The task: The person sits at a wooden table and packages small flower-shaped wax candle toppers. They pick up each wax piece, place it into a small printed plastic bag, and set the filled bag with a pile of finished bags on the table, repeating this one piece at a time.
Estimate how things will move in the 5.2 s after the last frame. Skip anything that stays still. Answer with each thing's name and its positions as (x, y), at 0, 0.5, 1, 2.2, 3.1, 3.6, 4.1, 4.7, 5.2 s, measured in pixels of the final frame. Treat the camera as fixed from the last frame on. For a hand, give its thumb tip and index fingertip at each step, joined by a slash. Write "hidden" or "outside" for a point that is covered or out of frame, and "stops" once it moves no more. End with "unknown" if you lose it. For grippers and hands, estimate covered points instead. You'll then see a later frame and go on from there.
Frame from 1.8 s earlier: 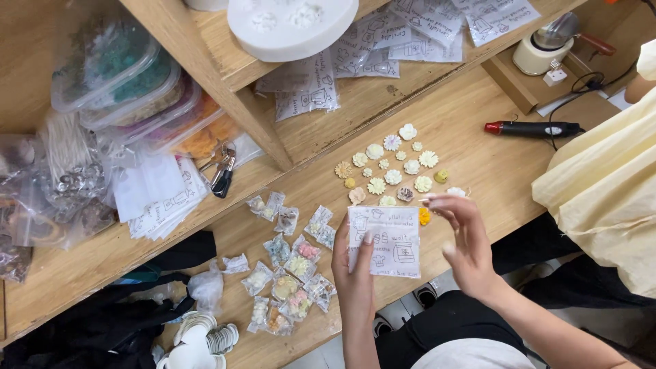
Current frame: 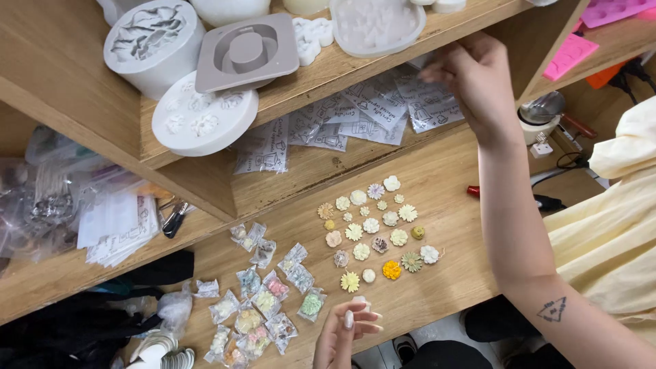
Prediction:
printed plastic bag: (207, 289) (207, 289) (207, 289) (217, 273) (307, 266) (376, 238) (425, 278) (428, 276) (418, 262)
right hand: (446, 43)/(437, 34) (385, 62)/(382, 46) (431, 167)/(433, 177) (353, 341)/(358, 313) (353, 271)/(358, 258) (385, 280)/(388, 249) (432, 287)/(427, 264) (441, 277)/(444, 262) (432, 276)/(431, 270)

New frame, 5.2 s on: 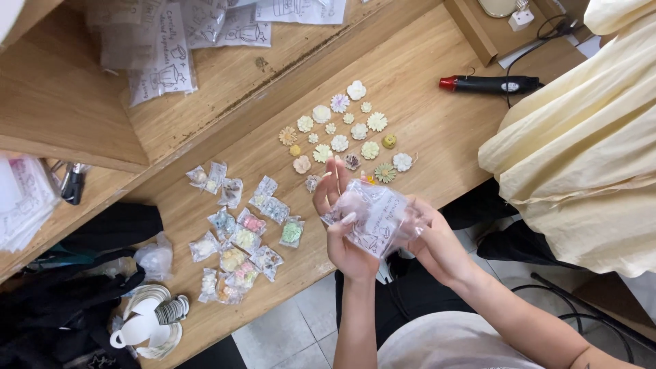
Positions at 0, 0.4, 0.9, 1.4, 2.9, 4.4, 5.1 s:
printed plastic bag: (373, 217) (358, 218) (337, 217) (322, 234) (277, 258) (296, 215) (314, 230)
small brownish-pink wax flower: (354, 208) (339, 218) (322, 212) (312, 237) (353, 210) hidden hidden
left hand: (347, 219)/(328, 174) (323, 208)/(315, 172) (303, 201)/(293, 161) (301, 227)/(286, 186) (261, 257)/(248, 232) (252, 227)/(283, 203) (299, 216)/(296, 195)
right hand: (404, 217)/(402, 209) (386, 221)/(396, 212) (364, 232)/(359, 214) (326, 255)/(319, 218) (356, 224)/(357, 204) (315, 238)/(307, 228) (338, 202)/(329, 188)

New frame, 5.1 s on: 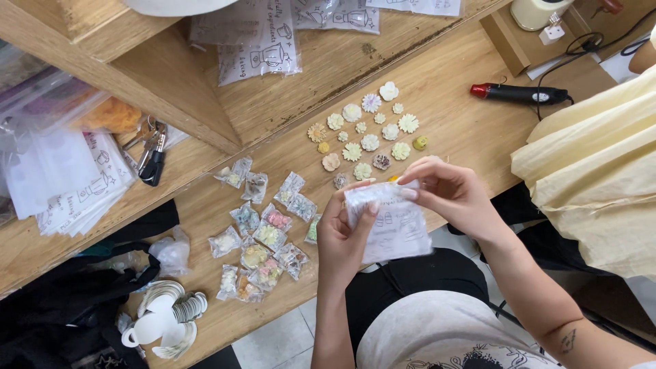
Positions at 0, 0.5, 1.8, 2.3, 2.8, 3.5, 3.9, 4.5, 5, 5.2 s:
printed plastic bag: (388, 221) (412, 234) hidden hidden hidden hidden hidden hidden hidden hidden
printed plastic bag: (269, 235) (269, 235) (269, 235) (269, 235) (276, 226) (277, 243) (291, 258) (329, 255) (361, 241) (375, 244)
cream wax daisy: (268, 235) (268, 235) (268, 235) (268, 235) (276, 226) (276, 245) (286, 262) (320, 260) (348, 249) (366, 251)
left hand: (376, 206)/(369, 185) (389, 228)/(389, 208) (290, 300)/(298, 282) (260, 280)/(255, 273) (289, 231)/(270, 208) (274, 235)/(281, 232) (294, 259)/(291, 240) (329, 254)/(321, 241) (355, 241)/(341, 232) (368, 244)/(358, 235)

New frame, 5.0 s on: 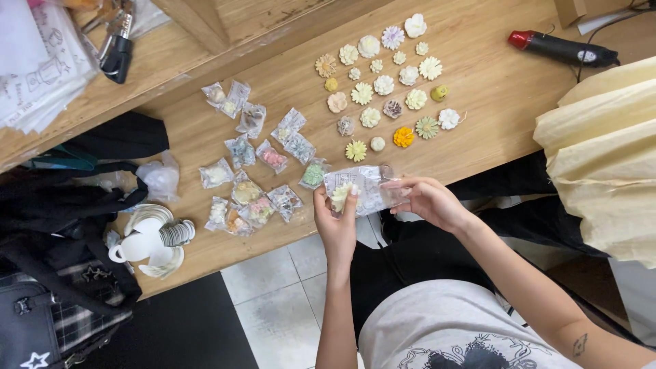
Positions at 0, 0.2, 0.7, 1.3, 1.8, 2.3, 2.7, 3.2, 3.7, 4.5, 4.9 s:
small brownish-pink wax flower: (385, 171) (385, 171) (385, 171) (385, 171) (385, 171) (385, 171) (385, 171) (385, 171) (385, 171) (390, 157) (390, 165)
printed plastic bag: (359, 191) (376, 195) (386, 197) (393, 193) (330, 194) (316, 187) (305, 188) (302, 188) (325, 184) (328, 189) (334, 191)
cream wax daisy: (343, 197) (363, 202) (375, 204) (385, 198) (413, 157) (407, 153) (407, 151) (412, 152) (417, 157) stops
left hand: (353, 191)/(339, 181) (366, 196)/(356, 186) (357, 200)/(365, 189) (361, 197)/(369, 189) (298, 204)/(307, 194) (290, 191)/(303, 184) (286, 189)/(298, 182) (286, 187)/(299, 180) (307, 188)/(303, 168) (309, 203)/(312, 187) (317, 206)/(316, 192)
right hand: (409, 189)/(387, 186) (406, 199)/(391, 192) (395, 204)/(385, 194) (398, 196)/(390, 193) (423, 156)/(422, 158) (414, 149)/(420, 150) (392, 174)/(400, 150) (387, 174)/(394, 144) (368, 176)/(355, 178) (387, 168)/(391, 151) (391, 184)/(404, 172)

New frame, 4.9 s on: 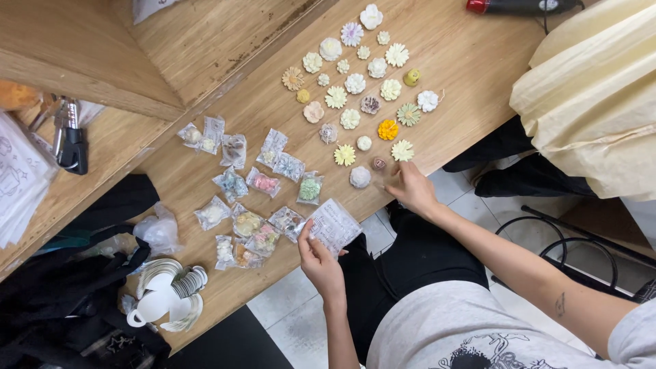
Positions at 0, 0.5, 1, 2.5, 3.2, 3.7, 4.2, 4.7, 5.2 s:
printed plastic bag: (332, 228) (325, 229) (293, 243) (302, 293) (280, 317) (281, 294) (307, 267) (369, 237) outside
left hand: (316, 237)/(312, 221) (335, 241)/(295, 227) (312, 262)/(275, 246) (300, 327)/(266, 289) (259, 318)/(202, 288) (272, 296)/(271, 272) (299, 273)/(299, 266) (341, 230)/(343, 221) (314, 240)/(307, 218)
right hand: (385, 190)/(396, 174) (343, 223)/(337, 208) (317, 245)/(312, 231) (325, 279)/(324, 267) (303, 299)/(289, 271) (295, 282)/(286, 265) (320, 275)/(321, 266) (377, 223)/(379, 220) outside

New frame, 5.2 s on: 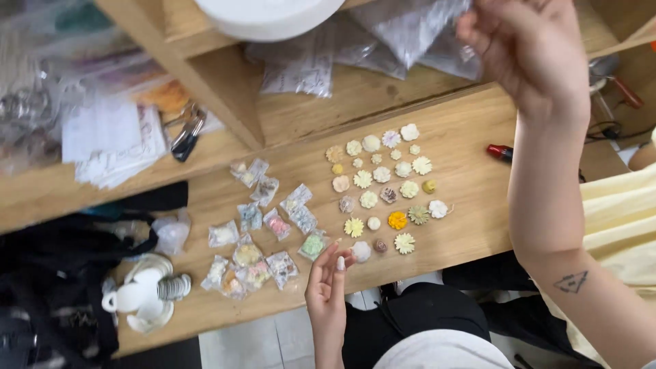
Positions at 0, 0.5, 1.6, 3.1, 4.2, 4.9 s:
printed bag with small white flower: (296, 198) (296, 198) (302, 202) (363, 262) (378, 264) (345, 268)
left hand: (337, 263)/(336, 244) (297, 292)/(296, 279) (240, 289)/(251, 280) (353, 277)/(344, 251) (356, 275)/(342, 250) (325, 281)/(316, 253)
right hand: (478, 13)/(466, 2) (484, 116)/(472, 132) (306, 204)/(312, 201) (379, 268)/(366, 249) (418, 269)/(405, 264) (364, 287)/(355, 276)

